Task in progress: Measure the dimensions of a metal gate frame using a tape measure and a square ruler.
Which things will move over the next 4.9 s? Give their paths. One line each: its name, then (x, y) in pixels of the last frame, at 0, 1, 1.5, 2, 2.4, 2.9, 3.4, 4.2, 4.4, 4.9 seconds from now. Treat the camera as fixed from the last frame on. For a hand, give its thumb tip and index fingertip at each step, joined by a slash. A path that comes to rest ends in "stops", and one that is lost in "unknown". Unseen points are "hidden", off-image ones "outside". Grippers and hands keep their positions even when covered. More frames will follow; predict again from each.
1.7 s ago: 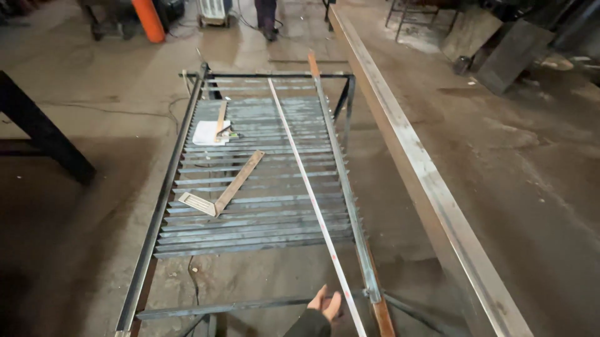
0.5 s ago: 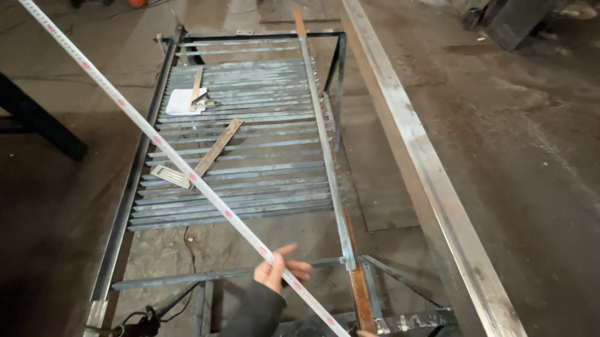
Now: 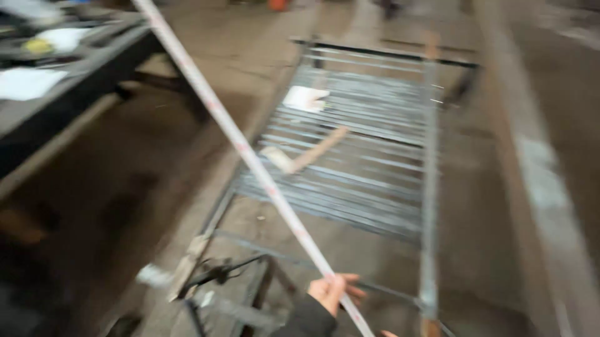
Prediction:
tape measure with extended white blade: (277, 197) (361, 233) (398, 249) (390, 212) (374, 208) stops
large metal square ruler: (305, 158) (305, 158) (306, 162) (297, 208) (338, 278) (409, 300) (412, 286) stops
left hand: (341, 279)/(355, 280) (329, 247)/(333, 240) (280, 177)/(285, 171) (272, 253)/(275, 230) (317, 323)/(320, 308) outside/(390, 331) outside/(402, 316) (396, 335)/(409, 311) stops

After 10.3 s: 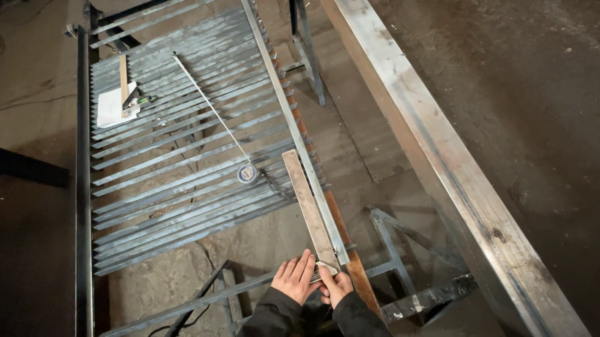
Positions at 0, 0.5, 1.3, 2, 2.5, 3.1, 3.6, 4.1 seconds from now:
large metal square ruler: (313, 220) (315, 222) (317, 221) (314, 223) (315, 224) (311, 224) (298, 209) (309, 201)
left hand: (317, 282)/(310, 255) (317, 281)/(310, 256) (304, 288)/(294, 263) (304, 292)/(294, 260) (305, 295)/(294, 257) (311, 295)/(306, 264) (301, 267)/(297, 242) (312, 256)/(311, 234)
right hand: (322, 268)/(320, 279) (322, 269)/(320, 280) (326, 270)/(325, 280) (325, 272)/(323, 285) (327, 274)/(327, 286) (325, 280)/(324, 291) (346, 268)/(343, 260) (369, 277)/(371, 270)

